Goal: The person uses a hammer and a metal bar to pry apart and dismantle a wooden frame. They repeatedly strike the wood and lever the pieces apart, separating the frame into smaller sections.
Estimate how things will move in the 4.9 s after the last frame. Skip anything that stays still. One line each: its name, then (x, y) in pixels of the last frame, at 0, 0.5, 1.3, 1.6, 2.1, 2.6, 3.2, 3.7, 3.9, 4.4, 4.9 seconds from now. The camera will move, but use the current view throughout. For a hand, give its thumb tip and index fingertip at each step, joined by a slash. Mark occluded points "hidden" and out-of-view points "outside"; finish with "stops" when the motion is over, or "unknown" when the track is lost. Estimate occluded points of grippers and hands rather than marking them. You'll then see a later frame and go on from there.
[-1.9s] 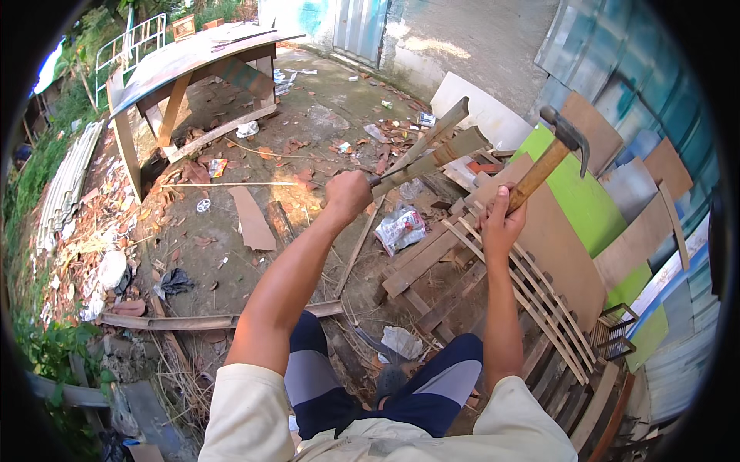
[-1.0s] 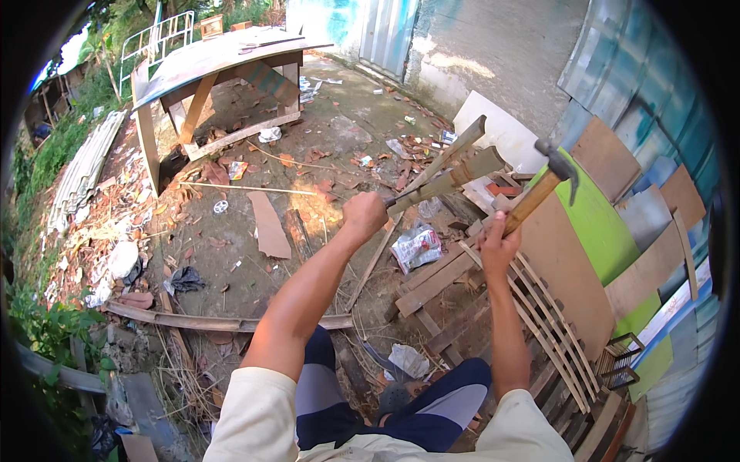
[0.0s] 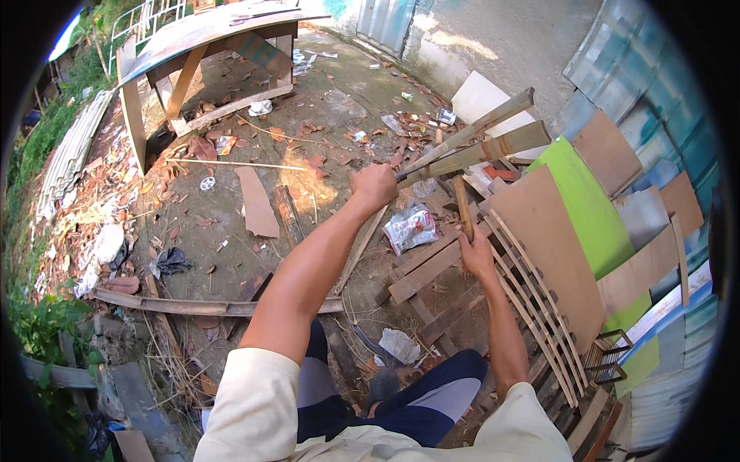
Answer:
claw hammer with wooden handle: (462, 204) (459, 210) (428, 235) (433, 267) (492, 237) (483, 250) (514, 203) (545, 179) (454, 232) (495, 208) (537, 203)
dark flat metal blade with handle: (408, 174) (402, 177) (409, 169) (392, 149) (394, 197) (406, 198) (413, 192) (405, 191) (402, 196) (412, 207) (407, 206)
long split wooden plank: (445, 161) (444, 163) (447, 154) (408, 140) (413, 172) (424, 167) (428, 159) (419, 149) (422, 153) (433, 173) (425, 177)
left hand: (389, 191)/(383, 190) (381, 188)/(374, 187) (389, 186)/(381, 185) (354, 172)/(343, 169) (336, 226)/(313, 219) (346, 235)/(332, 227) (350, 219)/(337, 214) (338, 215)/(330, 209) (344, 218)/(336, 207) (350, 227)/(342, 221) (347, 227)/(341, 222)
right hand: (460, 227)/(464, 226) (463, 236)/(465, 235) (433, 251)/(440, 255) (429, 294)/(430, 296) (481, 282)/(477, 273) (475, 293)/(475, 282) (507, 254)/(504, 265) (524, 228)/(513, 234) (459, 267)/(465, 275) (492, 249)/(487, 267) (525, 246)/(515, 263)

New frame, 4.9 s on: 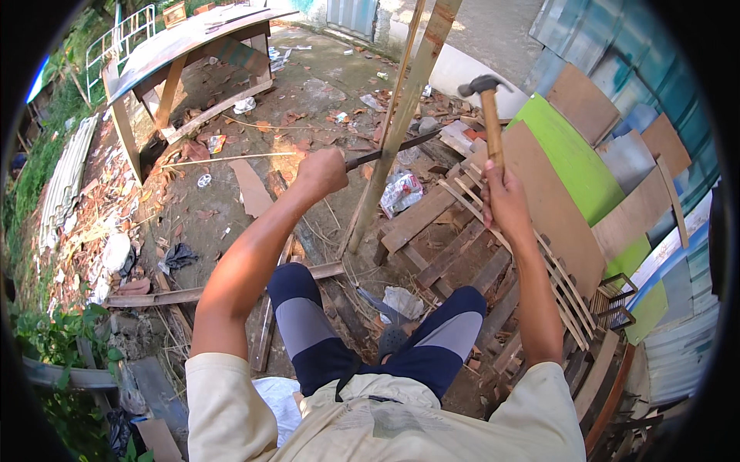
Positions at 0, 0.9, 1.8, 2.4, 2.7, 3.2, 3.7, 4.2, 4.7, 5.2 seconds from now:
claw hammer with wooden handle: (491, 125) (493, 132) (473, 123) (490, 115) (460, 136) (499, 125) (528, 110) (518, 130) (447, 171) (431, 197)
dark flat metal blade with handle: (386, 151) (396, 166) (372, 158) (376, 162) (389, 174) (389, 169) (379, 171) (384, 175) (390, 176) (395, 179)
long split wooden plank: (398, 125) (418, 132) (373, 124) (384, 124) (410, 137) (411, 133) (400, 133) (414, 135) (424, 131) (438, 139)
left hand: (336, 175)/(332, 174) (350, 182)/(339, 181) (324, 183)/(314, 183) (329, 184)/(316, 185) (343, 194)/(333, 195) (343, 189)/(332, 189) (334, 192)/(325, 192) (338, 194)/(333, 193) (344, 192)/(338, 191) (353, 203)/(346, 203)
right hand: (488, 161)/(484, 180) (486, 177)/(480, 193) (463, 169)/(456, 187) (460, 160)/(453, 174) (457, 177)/(454, 198) (484, 167)/(474, 193) (510, 147)/(495, 171) (490, 166)/(476, 188) (449, 196)/(448, 218) (443, 214)/(446, 237)

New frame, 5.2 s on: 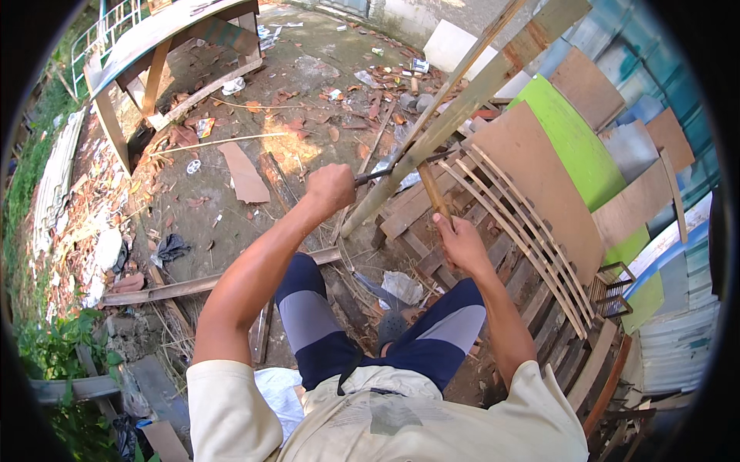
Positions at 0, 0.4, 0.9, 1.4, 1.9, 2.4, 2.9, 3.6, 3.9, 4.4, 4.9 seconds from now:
claw hammer with wooden handle: (434, 192) (433, 195) (421, 199) (430, 200) (476, 159) (500, 154) (508, 181) (430, 204) (419, 214) (388, 256) (407, 214)
dark flat metal blade with handle: (393, 170) (386, 180) (380, 178) (376, 182) (378, 184) (381, 186) (391, 192) (373, 190) (373, 195) (366, 185) (365, 195)
long split wooden plank: (441, 127) (440, 132) (426, 126) (416, 128) (428, 132) (443, 129) (459, 141) (435, 117) (438, 127) (411, 103) (420, 115)
left hand: (347, 196)/(340, 196) (348, 195)/(335, 196) (337, 197)/(328, 198) (333, 193)/(321, 194) (334, 202)/(328, 203) (339, 204)/(329, 205) (345, 204)/(337, 204) (333, 208)/(322, 208) (337, 213)/(329, 211) (327, 205)/(316, 204) (333, 209)/(322, 209)
right hand: (446, 211)/(449, 234) (455, 204)/(452, 227) (427, 223)/(434, 238) (433, 224)/(439, 237) (470, 195)/(466, 219) (476, 199)/(466, 221) (469, 215)/(460, 233) (432, 237)/(432, 258) (421, 238)/(427, 253) (401, 266)/(410, 283) (414, 238)/(414, 255)

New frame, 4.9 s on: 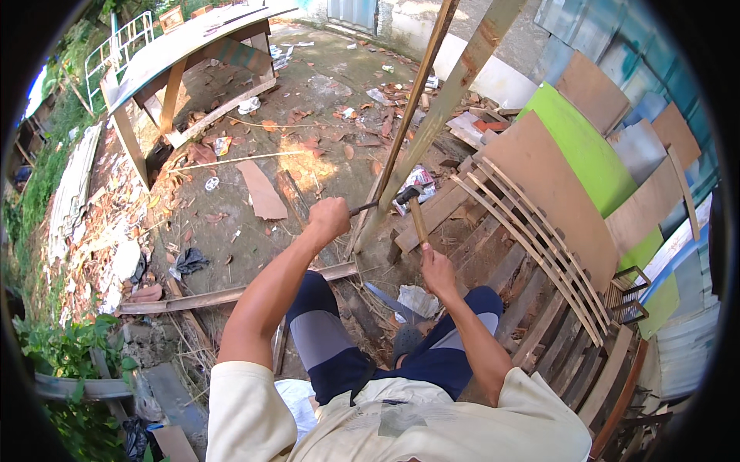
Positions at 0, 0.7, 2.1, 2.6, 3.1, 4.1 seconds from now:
claw hammer with wooden handle: (417, 221) (387, 296) (406, 297) (411, 324) hidden hidden
dark flat metal blade with handle: (377, 204) (357, 186) (357, 228) (362, 231) (355, 235) (350, 236)
long split wooden plank: (427, 125) (356, 142) (336, 166) (344, 161) (337, 165) (343, 186)
left hand: (346, 219)/(336, 219) (329, 218)/(319, 218) (359, 222)/(364, 231) (370, 231)/(381, 246) (297, 155)/(307, 145) (309, 115)/(317, 143)
right hand: (425, 245)/(426, 262) (389, 308)/(395, 324) (415, 296)/(420, 296) (371, 263)/(381, 241) (359, 266)/(370, 256) (342, 263)/(348, 262)

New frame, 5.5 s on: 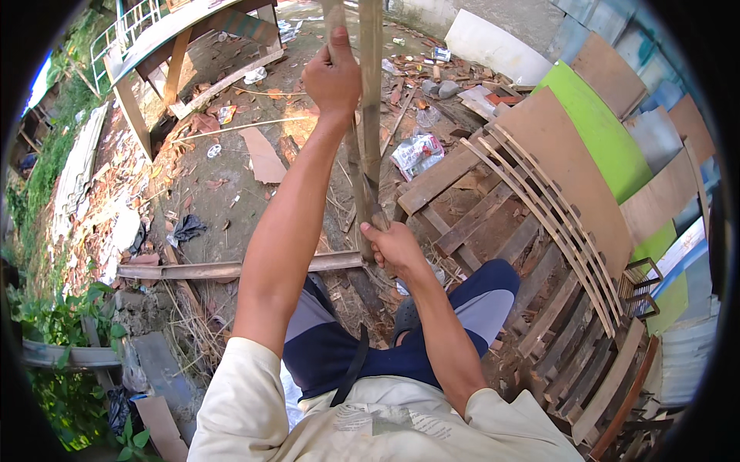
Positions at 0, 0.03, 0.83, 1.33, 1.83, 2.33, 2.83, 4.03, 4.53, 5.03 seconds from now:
dark flat metal blade with handle: (370, 199) (369, 196) (372, 189) (365, 198) (371, 196) (377, 206) (380, 192) (375, 211) (377, 194) (371, 216)
long split wooden plank: (363, 127) (358, 123) (371, 112) (359, 111) (366, 112) (380, 119) (370, 124) (358, 124) (352, 129) (348, 130)
left hand: (338, 29)/(343, 59) (330, 28)/(336, 57) (362, 27)/(356, 61) (327, 49)/(350, 75) (358, 46)/(366, 56) (395, 58)/(376, 74) (383, 41)/(357, 65) (362, 39)/(341, 69) (349, 36)/(329, 63) (338, 41)/(328, 63)
right hand: (362, 225)/(370, 239) (362, 226)/(370, 239) (365, 214)/(379, 232) (356, 223)/(365, 240) (362, 224)/(373, 241) (365, 229)/(374, 237) (380, 212)/(394, 211) (379, 235)/(386, 235) (407, 209)/(407, 208) (373, 240)/(385, 249)

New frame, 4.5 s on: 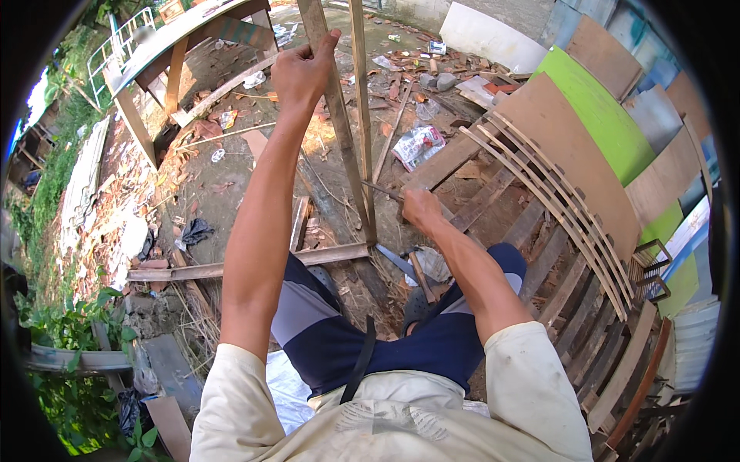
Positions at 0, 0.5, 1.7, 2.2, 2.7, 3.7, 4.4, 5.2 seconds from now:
dark flat metal blade with handle: (382, 191) (377, 213) (371, 215) (378, 214) (382, 208) (406, 255) (385, 236) (372, 229)
long split wooden plank: (350, 125) (347, 126) (354, 118) (359, 128) (355, 135) (355, 139) (338, 129) (307, 132)
left hand: (341, 36)/(325, 63) (331, 41)/(324, 63) (331, 92)/(339, 113) (346, 87)/(355, 101) (365, 91)/(358, 92) (336, 79)/(333, 88) (326, 82)/(319, 93) (274, 75)/(273, 80)
right hand: (411, 205)/(412, 204) (380, 237)/(392, 245) (363, 241)/(369, 250) (372, 239)/(382, 247) (384, 236)/(395, 246) (413, 295)/(423, 294) (392, 280)/(406, 279) (389, 276)/(403, 280)

